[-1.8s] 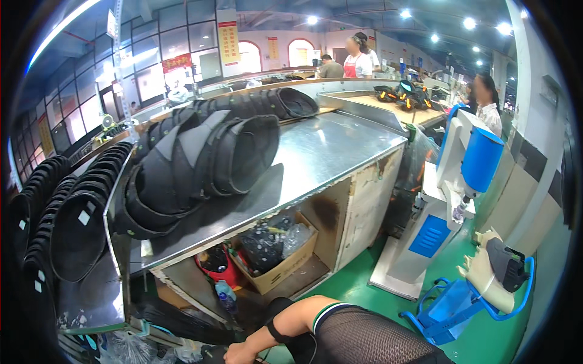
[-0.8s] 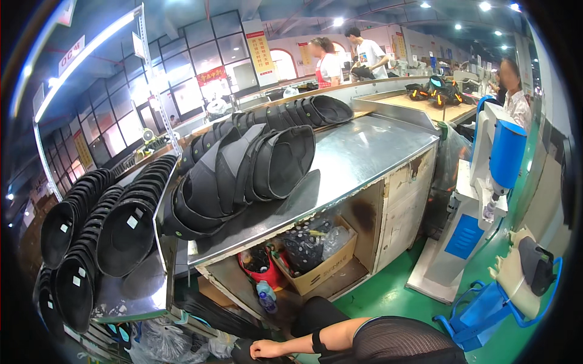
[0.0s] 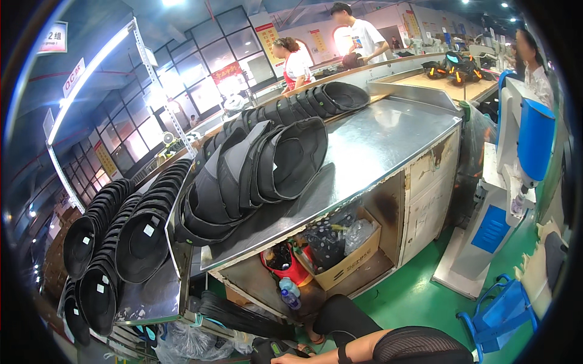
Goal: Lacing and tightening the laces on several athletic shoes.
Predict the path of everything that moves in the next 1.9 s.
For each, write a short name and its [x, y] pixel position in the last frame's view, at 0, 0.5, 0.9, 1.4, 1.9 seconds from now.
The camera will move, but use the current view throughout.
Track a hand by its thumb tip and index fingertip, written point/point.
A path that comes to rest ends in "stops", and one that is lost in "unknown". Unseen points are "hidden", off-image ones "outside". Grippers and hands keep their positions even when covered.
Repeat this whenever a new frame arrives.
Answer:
grey shoe upper: [271, 351] [275, 354] [277, 354] outside outside
right hand: outside outside outside outside [263, 360]/[266, 363]

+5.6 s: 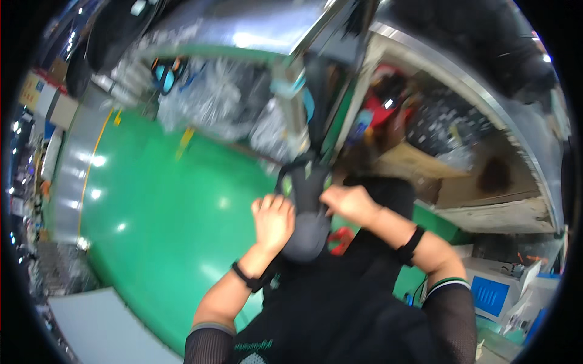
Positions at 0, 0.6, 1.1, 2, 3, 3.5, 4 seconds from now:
grey shoe upper: [305, 209] [302, 191] [302, 193] [300, 213] stops
left hand: [289, 210]/[289, 207] [288, 210]/[285, 201] [301, 188]/[303, 189] [165, 218]/[168, 211] [280, 208]/[278, 207] [282, 212]/[290, 199] [289, 206]/[288, 203]
right hand: [329, 212]/[328, 202] [314, 207]/[318, 200] [306, 207]/[306, 207] [418, 179]/[414, 178] [329, 209]/[332, 205] [324, 202]/[318, 189] [314, 210]/[324, 198]

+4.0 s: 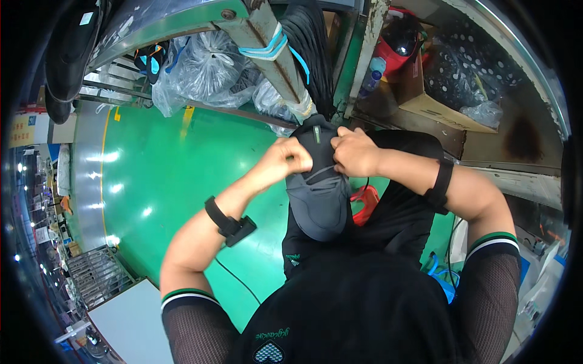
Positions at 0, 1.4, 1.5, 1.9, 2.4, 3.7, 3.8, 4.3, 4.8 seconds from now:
left hand: [304, 175]/[302, 172] [307, 159]/[305, 155] [313, 164]/[309, 159] [309, 167]/[309, 161] [321, 165]/[322, 158] [298, 155]/[295, 155] [239, 155]/[245, 158] [287, 182]/[285, 170] [317, 172]/[315, 171]
right hand: [334, 175]/[344, 160] [336, 198]/[332, 198] [339, 195]/[332, 195] [356, 177]/[354, 178] [343, 163]/[345, 162] [349, 147]/[345, 142] [422, 118]/[416, 113] [356, 184]/[356, 174] [345, 183]/[345, 180]

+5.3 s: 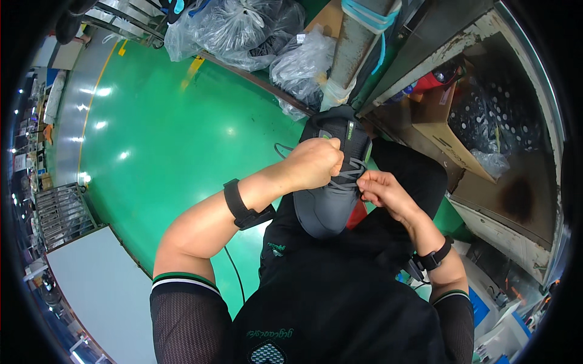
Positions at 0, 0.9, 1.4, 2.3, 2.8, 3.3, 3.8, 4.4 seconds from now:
grey shoe upper: [332, 176] [326, 175] stops
grey shoelace: [344, 177] [329, 172] [325, 171] [334, 176] [327, 170] stops
left hand: [333, 170]/[331, 170] [311, 177]/[308, 173] [300, 169]/[309, 166] [293, 167]/[303, 155] [198, 145]/[198, 143] [300, 149]/[300, 151] [319, 155]/[312, 150] [300, 149]/[319, 123]
right hand: [357, 183]/[362, 190] [393, 176]/[387, 170] [464, 178]/[460, 171] [353, 182]/[359, 183] [372, 144]/[366, 135] [361, 164]/[360, 160] [358, 163]/[359, 161] [361, 157]/[356, 143]

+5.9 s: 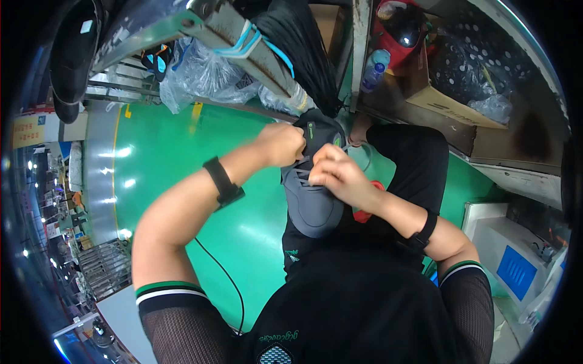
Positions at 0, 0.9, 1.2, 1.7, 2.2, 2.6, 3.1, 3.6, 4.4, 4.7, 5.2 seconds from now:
grey shoelace: [305, 175] [312, 170] [299, 167] [318, 170] [319, 170] [319, 172] [320, 172] [315, 174] [313, 177] [313, 180] [317, 182]
left hand: [298, 155]/[295, 152] [283, 160]/[283, 151] [342, 188]/[344, 177] [271, 134]/[277, 135] [288, 148]/[288, 150] [283, 158]/[282, 158] [285, 157]/[282, 158] [286, 156]/[280, 160] [287, 153]/[289, 155] [284, 150]/[285, 154] [273, 142]/[280, 134]
right hand: [312, 180]/[314, 179] [340, 144]/[337, 154] [358, 146]/[351, 163] [349, 141]/[349, 143] [345, 150]/[346, 150] [346, 143]/[345, 138] [337, 149]/[341, 142] [305, 144]/[306, 143] [304, 149]/[299, 144] [301, 153]/[299, 148] [308, 151]/[309, 151]

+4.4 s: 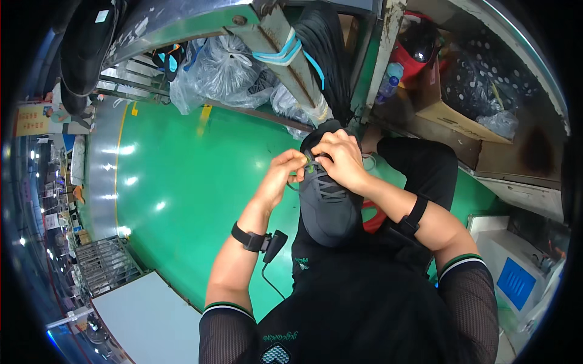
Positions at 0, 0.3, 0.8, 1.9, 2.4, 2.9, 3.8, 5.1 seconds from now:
grey shoe upper: hidden hidden hidden hidden hidden [398, 216] [340, 176] [332, 170]
left hand: [303, 160]/[305, 163] [299, 158]/[301, 161] [295, 150]/[301, 142] unknown
right hand: [319, 157]/[316, 152] [316, 162]/[315, 156] [324, 160]/[325, 160] unknown

